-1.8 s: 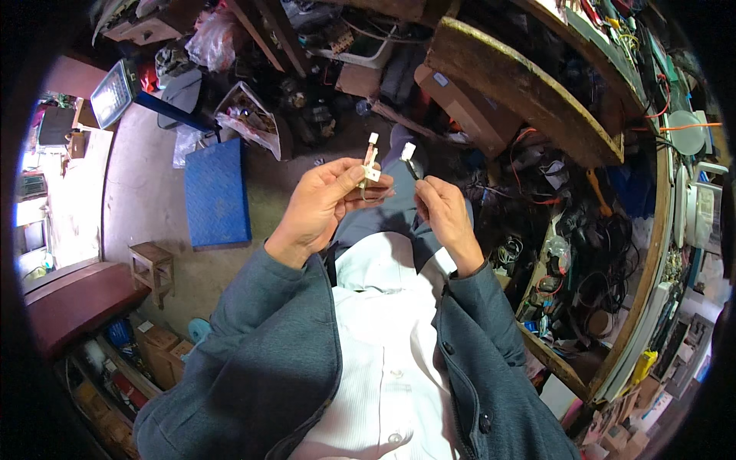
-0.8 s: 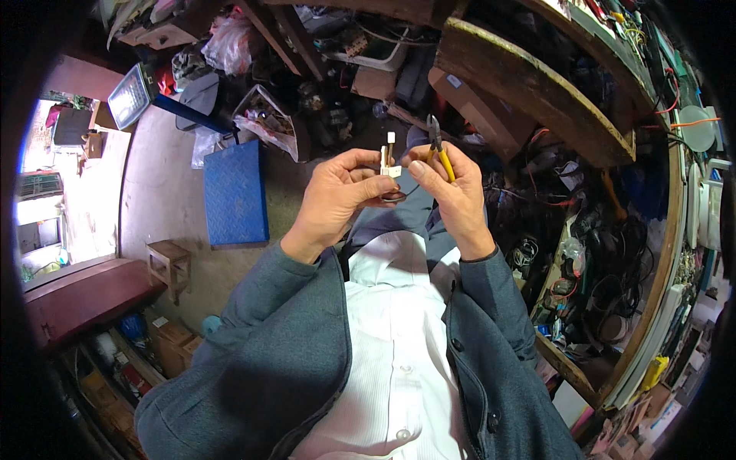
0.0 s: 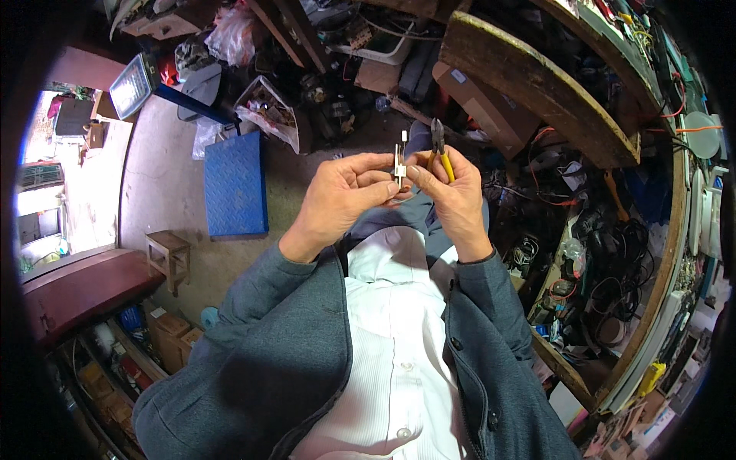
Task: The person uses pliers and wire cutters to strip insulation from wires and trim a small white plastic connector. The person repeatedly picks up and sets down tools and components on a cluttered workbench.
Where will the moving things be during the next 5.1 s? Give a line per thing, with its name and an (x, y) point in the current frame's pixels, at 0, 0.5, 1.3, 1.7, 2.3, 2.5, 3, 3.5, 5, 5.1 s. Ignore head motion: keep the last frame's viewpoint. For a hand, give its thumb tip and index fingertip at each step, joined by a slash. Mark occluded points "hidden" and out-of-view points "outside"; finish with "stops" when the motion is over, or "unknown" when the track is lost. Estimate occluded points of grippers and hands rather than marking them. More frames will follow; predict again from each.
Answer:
white plastic connector with metal strips: (399, 168) (396, 167) (404, 164) (391, 163) (360, 136) (364, 140) (369, 151) (373, 158) (388, 158) (389, 160)
yellow-handled wire cutters: (440, 154) (440, 157) (438, 154) (435, 157) (432, 156) (407, 167) (406, 169) (409, 172) (419, 166) (421, 166)
short pale insulated wire: hidden hidden (411, 189) (404, 173) (395, 148) (398, 141) (402, 147) (404, 152) (417, 149) (418, 148)
left hand: (394, 184)/(401, 159) (390, 185)/(392, 157) (393, 173)/(391, 189) (388, 172)/(374, 184) (364, 137)/(372, 129) (367, 141)/(375, 128) (372, 153)/(378, 137) (377, 164)/(382, 144) (394, 163)/(374, 166) (394, 165)/(372, 167)
right hand: (409, 166)/(415, 164) (408, 172)/(414, 164) (414, 169)/(432, 179) (400, 179)/(414, 177) (429, 171)/(417, 179) (411, 178)/(395, 193) (405, 180)/(398, 196) (409, 182)/(413, 203) (419, 179)/(434, 203) (422, 179)/(437, 205)

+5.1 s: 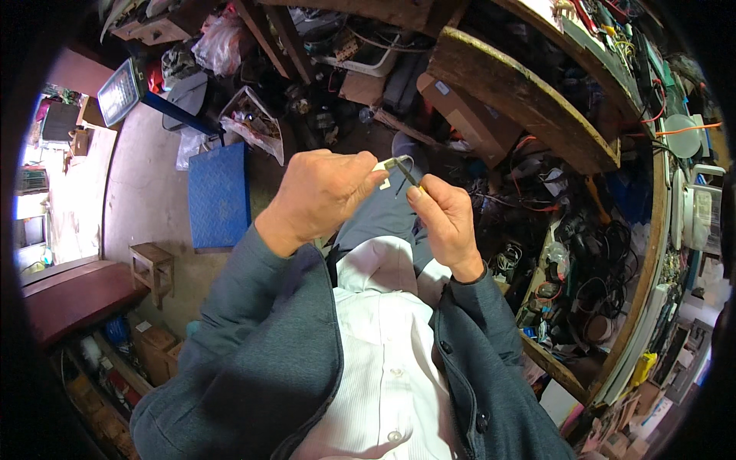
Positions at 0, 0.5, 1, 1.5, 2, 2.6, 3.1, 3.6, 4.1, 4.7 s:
white plastic connector with metal strips: (381, 171) (378, 182) (364, 165) (362, 178) (362, 139) (383, 144) (384, 153) (389, 155) (382, 160) (382, 160)
yellow-handled wire cutters: (411, 177) (410, 185) (452, 170) (667, 65) (625, 65) (440, 167) (411, 183) (414, 182) (407, 186) (407, 188)
short pale insulated wire: (408, 160) (402, 166) (441, 156) hidden hidden hidden hidden hidden hidden hidden
left hand: (385, 177)/(363, 178) (382, 181)/(364, 189) (357, 164)/(355, 181) (358, 179)/(354, 190) (362, 146)/(370, 144) (377, 149)/(388, 148) (389, 174)/(388, 148) (382, 168)/(391, 144) (381, 179)/(382, 144) (382, 176)/(381, 148)
right hand: (412, 190)/(426, 215) (412, 195)/(430, 217) (451, 183)/(455, 210) (636, 57)/(631, 62) (605, 76)/(606, 88) (427, 182)/(445, 194) (404, 198)/(422, 205) (409, 194)/(420, 208) (402, 197)/(416, 212) (402, 199)/(417, 211)

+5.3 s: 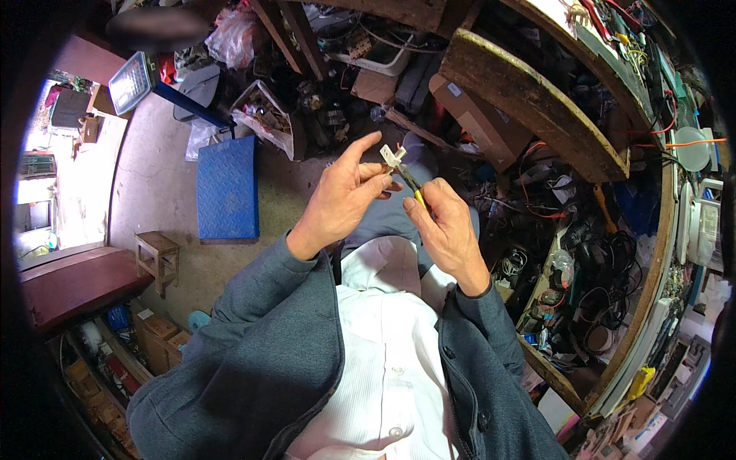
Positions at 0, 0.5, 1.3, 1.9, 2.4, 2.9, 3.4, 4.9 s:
white plastic connector with metal strips: (392, 156) (386, 158) (373, 147) (314, 138) (322, 123) (328, 120) (335, 123) (358, 133)
yellow-handled wire cutters: (415, 191) (412, 192) (638, 66) (596, 33) stops
red-handled pruning shears: (598, 14) (598, 14) (598, 14) outside hidden (594, 36) (424, 165) (384, 200)
left hand: (386, 177)/(385, 143) (384, 174)/(391, 166) (371, 161)/(378, 159) (313, 159)/(324, 152) (324, 144)/(336, 140) (335, 148)/(343, 134) (343, 149)/(351, 138) (349, 160)/(357, 143)
right hand: (408, 203)/(425, 212) (404, 205)/(423, 214) (620, 67)/(627, 79) outside/(583, 3) unknown

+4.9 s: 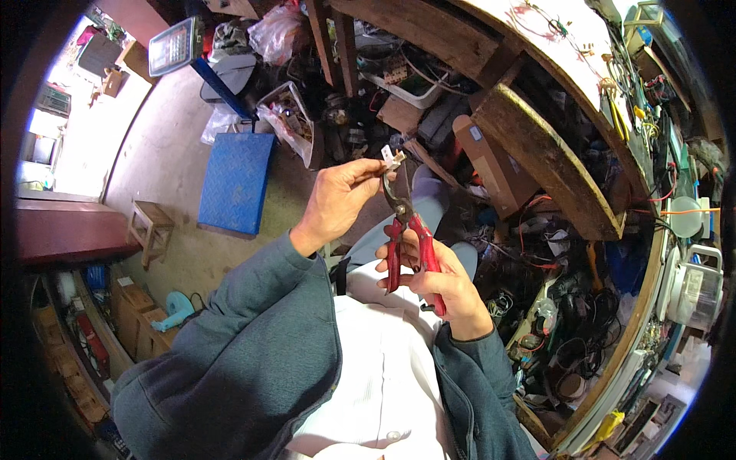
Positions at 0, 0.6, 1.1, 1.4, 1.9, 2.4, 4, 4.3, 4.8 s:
white plastic connector with metal strips: (391, 158) (393, 169) (390, 174) (393, 175) (391, 175) (397, 186) (513, 179) (504, 180) (452, 179)
red-handled pruning shears: (406, 224) (406, 221) (404, 221) (408, 223) (408, 224) (412, 236) (493, 214) (483, 220) (443, 223)
left hand: (378, 181)/(387, 167) (384, 193)/(389, 187) (381, 197)/(385, 192) (384, 197)/(387, 191) (387, 203)/(387, 192) (393, 216)/(394, 205) (414, 258)/(408, 267) (437, 278)/(431, 267) (442, 254)/(429, 230)
right hand: (419, 286)/(390, 232) (408, 279)/(394, 217) (403, 280)/(396, 217) (409, 277)/(396, 218) (405, 278)/(385, 230) (400, 283)/(386, 247) (460, 241)/(458, 214) (444, 242)/(446, 218) (409, 248)/(417, 229)

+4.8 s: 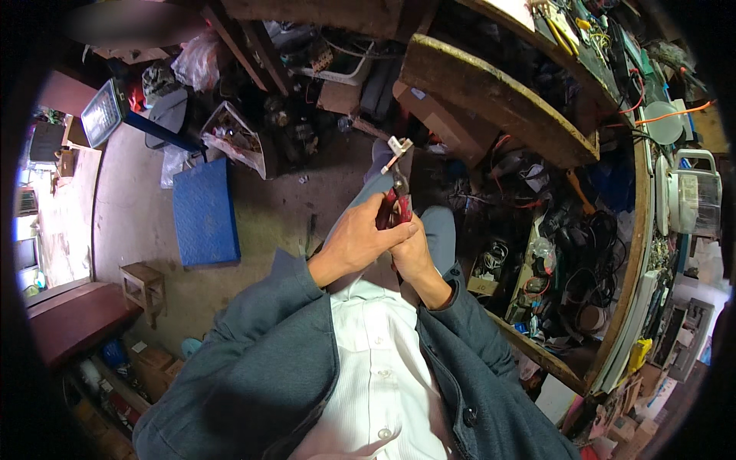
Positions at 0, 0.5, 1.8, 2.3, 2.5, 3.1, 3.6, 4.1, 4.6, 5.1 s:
white plastic connector with metal strips: (398, 148) (387, 159) (413, 169) (409, 167) (409, 168) (408, 171) (406, 172) (403, 176) (402, 181) (378, 182)
red-handled pruning shears: (398, 198) (388, 205) (413, 202) (409, 203) (410, 204) (411, 206) (410, 207) (409, 212) (409, 217) (409, 222)
left hand: (410, 229)/(391, 207) (403, 226)/(392, 221) (433, 222)/(422, 230) (432, 224)/(416, 225) (435, 225)/(416, 227) (435, 226)/(415, 236) (436, 228)/(413, 237) (431, 232)/(418, 241) (431, 234)/(416, 247) (394, 195)/(388, 186)
right hand: (375, 232)/(378, 210) (373, 229)/(373, 220) (407, 222)/(407, 217) (405, 221)/(406, 215) (406, 221)/(405, 218) (407, 226)/(407, 224) (405, 226)/(404, 223) (402, 231)/(400, 227) (401, 237)/(399, 234) (394, 240)/(398, 242)

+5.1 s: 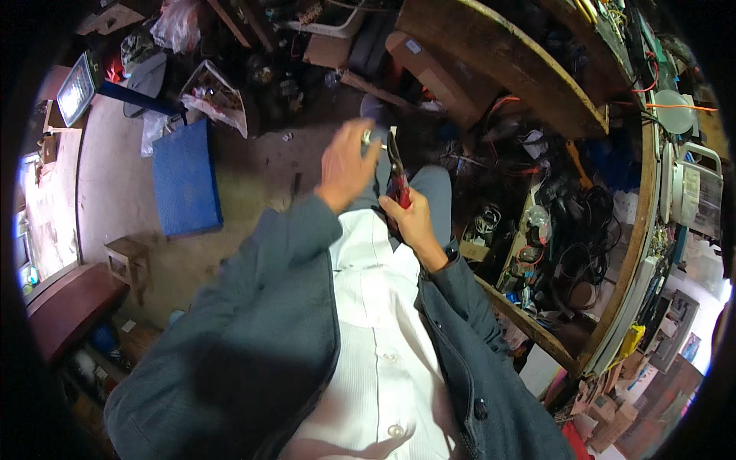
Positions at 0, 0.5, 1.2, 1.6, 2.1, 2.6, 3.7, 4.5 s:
white plastic connector with metal strips: (367, 137) (350, 132) hidden hidden hidden hidden (383, 67) (375, 115)
red-handled pruning shears: (399, 181) (396, 181) (392, 162) (411, 168) (424, 182) (418, 185) (411, 168) (406, 155)
white-tipped metal strip: (393, 131) (389, 134) (376, 112) (372, 76) outside outside outside hidden
left hand: (384, 151)/(378, 141) (356, 125)/(362, 127) (367, 125)/(381, 130) (368, 83)/(381, 92) outside outside (365, 42)/(367, 68) (377, 80)/(349, 107)
right hand: (383, 200)/(387, 202) (382, 198)/(394, 203) (385, 198)/(373, 194) (404, 215)/(379, 195) (410, 217)/(392, 196) (407, 218)/(389, 200) (390, 206)/(388, 183) (411, 190)/(427, 145)

